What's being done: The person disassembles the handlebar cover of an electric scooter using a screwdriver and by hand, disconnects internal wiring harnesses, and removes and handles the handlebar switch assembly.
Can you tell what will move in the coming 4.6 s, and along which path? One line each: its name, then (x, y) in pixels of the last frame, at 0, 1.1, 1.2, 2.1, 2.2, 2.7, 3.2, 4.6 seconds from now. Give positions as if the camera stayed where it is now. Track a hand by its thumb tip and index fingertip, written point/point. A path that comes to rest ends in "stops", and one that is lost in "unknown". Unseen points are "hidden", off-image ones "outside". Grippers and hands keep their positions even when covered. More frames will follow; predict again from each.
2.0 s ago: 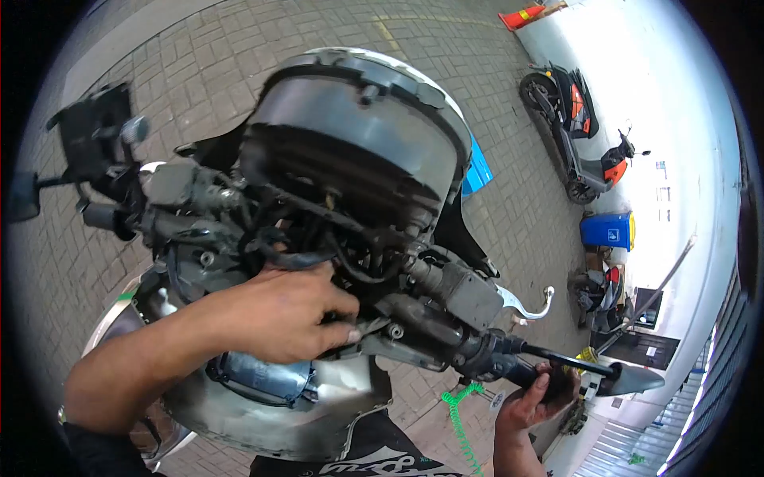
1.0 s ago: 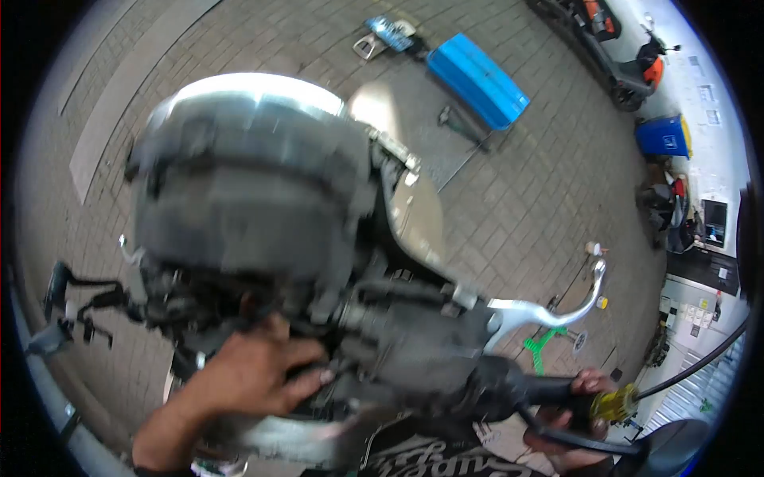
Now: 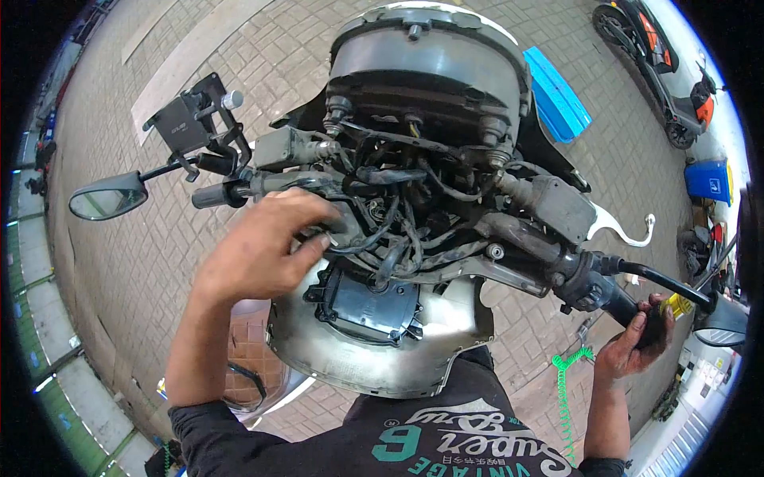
scooter wiring harness with connectors: (380, 227) (378, 231) (377, 230) (404, 233) (401, 230) (385, 219) (388, 223) (404, 219)
scooter handlebar with headlight and mirrors: (412, 197) (413, 199) (413, 199) (416, 198) (417, 198) (409, 198) (417, 204) (438, 195)
left hand: (312, 245)/(333, 217) (339, 273)/(350, 215) (343, 267)/(354, 211) (390, 241)/(412, 222) (385, 227)/(401, 209) (362, 239)/(355, 199) (359, 230)/(359, 198) (390, 192)/(383, 184)

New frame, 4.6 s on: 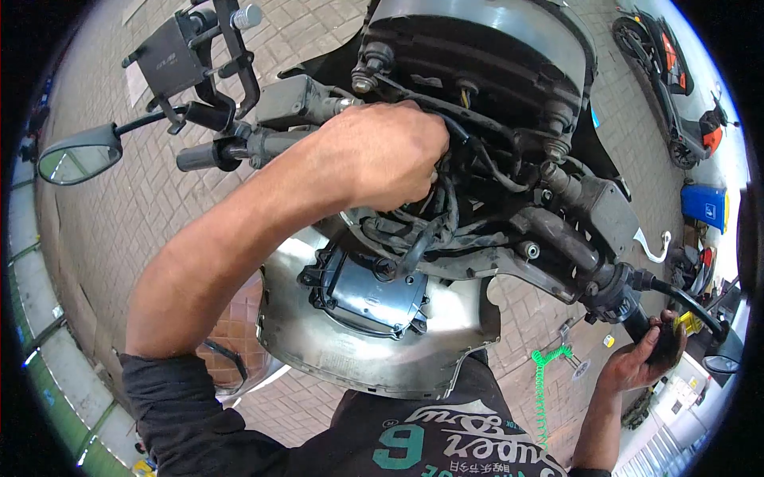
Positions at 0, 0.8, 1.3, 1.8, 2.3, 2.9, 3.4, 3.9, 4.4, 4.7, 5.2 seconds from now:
long screwdriver with yellow and black handle: (697, 320) (696, 320) (697, 319) (696, 318) (695, 322) (696, 324) (695, 332) (695, 329) (694, 334) stops
scooter handlebar with headlight and mirrors: (454, 179) (451, 172) (454, 175) (452, 171) (450, 170) (443, 175) (436, 186) (443, 192) (431, 186) (428, 187) (423, 184)
left hand: (416, 169)/(406, 159) (414, 178)/(405, 164) (414, 174)/(412, 159) (427, 160)/(422, 146) (418, 185)/(411, 150) (405, 207)/(403, 182) (410, 209)/(410, 172) (415, 208)/(422, 180) (416, 216)/(407, 191) (419, 197)/(414, 154) (383, 196)/(411, 159)

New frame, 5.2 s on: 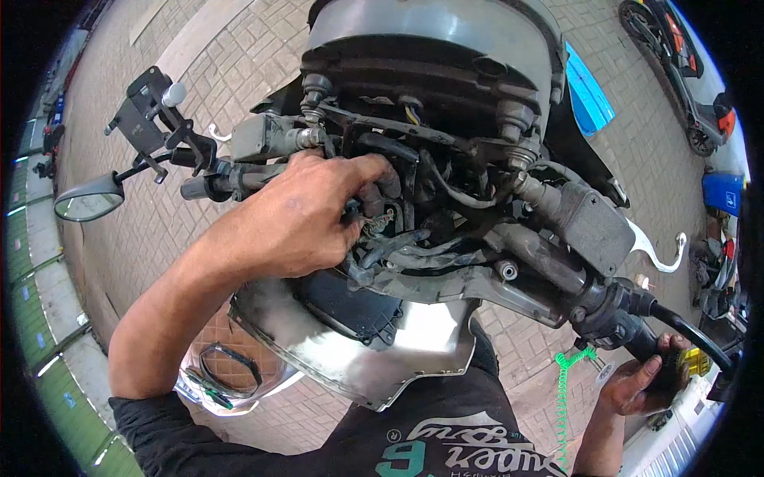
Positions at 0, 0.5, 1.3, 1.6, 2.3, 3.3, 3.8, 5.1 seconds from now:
long screwdriver with yellow and black handle: (704, 359) (706, 356) (703, 358) (704, 358) (706, 356) (706, 355) (709, 350) (706, 339)
scooter wiring harness with connectors: (382, 221) (389, 222) (379, 219) (393, 217) (387, 220) (393, 226) (404, 240) (402, 238)
scooter handlebar with headlight and mirrors: (414, 197) (418, 192) (413, 194) (418, 197) (432, 200) (427, 203) (422, 193) (419, 192)
silver handlebar cover with instrument panel: (349, 324) (349, 324) (349, 324) (349, 324) (311, 296) (344, 320) stops
left hand: (347, 222)/(377, 181) (347, 220)/(358, 207) (338, 217)/(341, 193) (383, 234)/(345, 208) (396, 318)/(429, 291) (358, 211)/(369, 197) (371, 214)/(359, 203) (360, 224)/(366, 206)
right hand: (654, 364)/(681, 361) (654, 361)/(683, 356) (654, 363)/(682, 362) (654, 360)/(683, 360) (658, 361)/(684, 358) (660, 359)/(687, 356) (659, 356)/(684, 349) (653, 347)/(680, 348)

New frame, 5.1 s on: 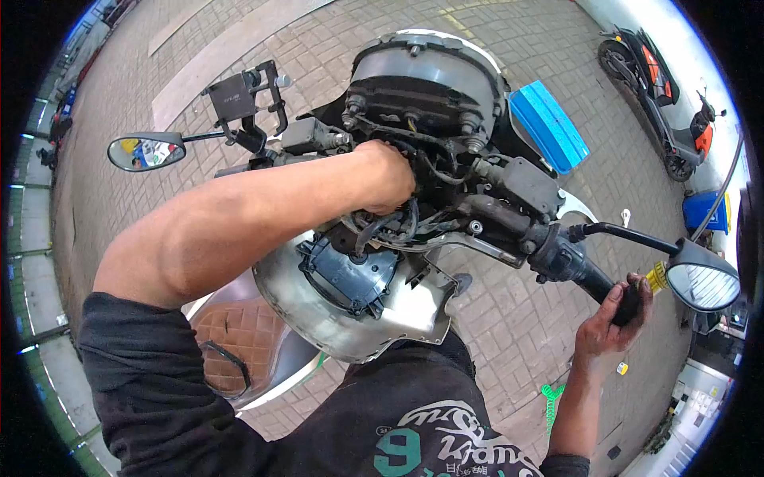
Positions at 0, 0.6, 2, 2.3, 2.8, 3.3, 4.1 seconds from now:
long screwdriver with yellow and black handle: (664, 270) (665, 270) (629, 219) (618, 209) (620, 205) (616, 211) (577, 186)
scooter wiring harness with connectors: (400, 215) (396, 206) (392, 210) (391, 211) (392, 211) (382, 209) (382, 209)
scooter handlebar with headlight and mirrors: (412, 185) (408, 180) (442, 186) (430, 185) (422, 183) (406, 199) (412, 128)
left hand: (371, 202)/(374, 193) (377, 202)/(390, 188) (392, 198)/(381, 187) (394, 197)/(384, 184) (399, 200)/(386, 184) (228, 255)/(233, 231) (278, 337)/(256, 325)
right hand: (616, 292)/(641, 283) (618, 292)/(642, 284) (565, 278)/(613, 237) (566, 261)/(603, 225) (562, 273)/(603, 230) (556, 275)/(598, 228) (579, 203)/(590, 183)

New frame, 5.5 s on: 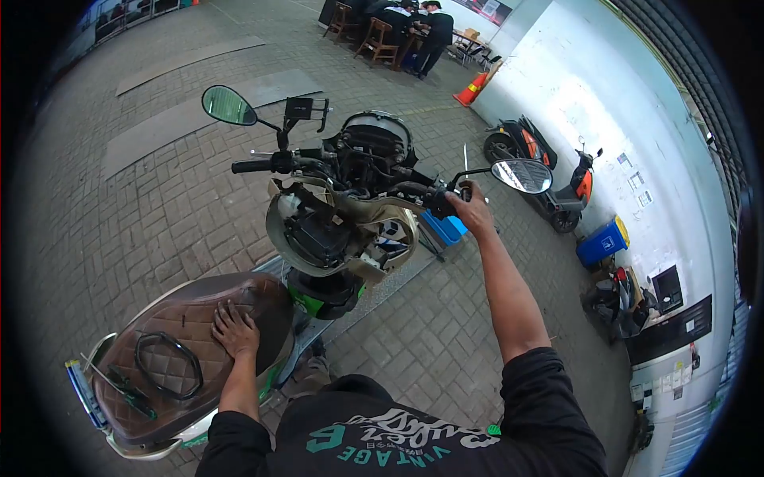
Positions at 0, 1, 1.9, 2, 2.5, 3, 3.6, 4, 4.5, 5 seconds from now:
long screwdriver with yellow and black handle: (467, 180) (466, 177) (468, 180) (470, 177) (469, 178) (471, 175) (472, 172) (508, 184) (426, 168) (362, 163)
black handlebar switch assembly with cable: hidden hidden hidden hidden hidden hidden (260, 204) (273, 197) (216, 237) (248, 316)
right hand: (447, 197)/(464, 184) (446, 199)/(465, 185) (444, 199)/(464, 185) (442, 202)/(463, 187) (441, 199)/(464, 185) (445, 188)/(465, 183) (449, 190)/(466, 180) (500, 197)/(509, 193) (425, 199)/(426, 179) (381, 178)/(370, 168)

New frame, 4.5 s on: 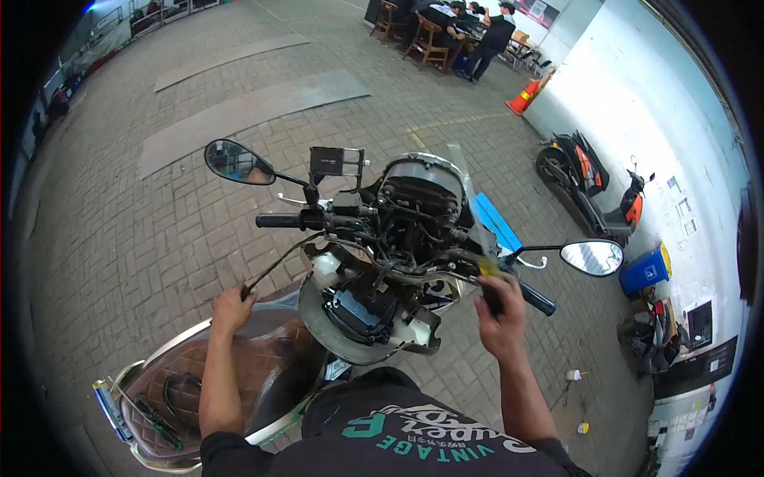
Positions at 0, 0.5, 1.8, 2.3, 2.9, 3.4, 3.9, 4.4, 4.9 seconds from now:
long screwdriver with yellow and black handle: (485, 259) (407, 229) (401, 237) (401, 237) (401, 237) (401, 237) (401, 237) hidden hidden
black handlebar switch assembly with cable: (241, 297) (272, 438) (357, 455) (297, 456) (280, 446) (266, 429) (264, 430) (256, 426) (249, 439)
left hand: (254, 296)/(244, 290) (268, 395)/(269, 344) (346, 468)/(331, 434) (252, 440)/(269, 429) (250, 419)/(265, 414) (240, 405)/(251, 393) (229, 404)/(248, 405) (220, 410)/(231, 399) (220, 418)/(233, 411)
right hand: (478, 300)/(483, 280) (428, 254)/(417, 240) (365, 452)/(363, 432) (301, 458)/(293, 448) (290, 468)/(280, 455) (268, 440)/(262, 429) (264, 437)/(260, 425) (260, 429)/(258, 416) (250, 456)/(249, 441)

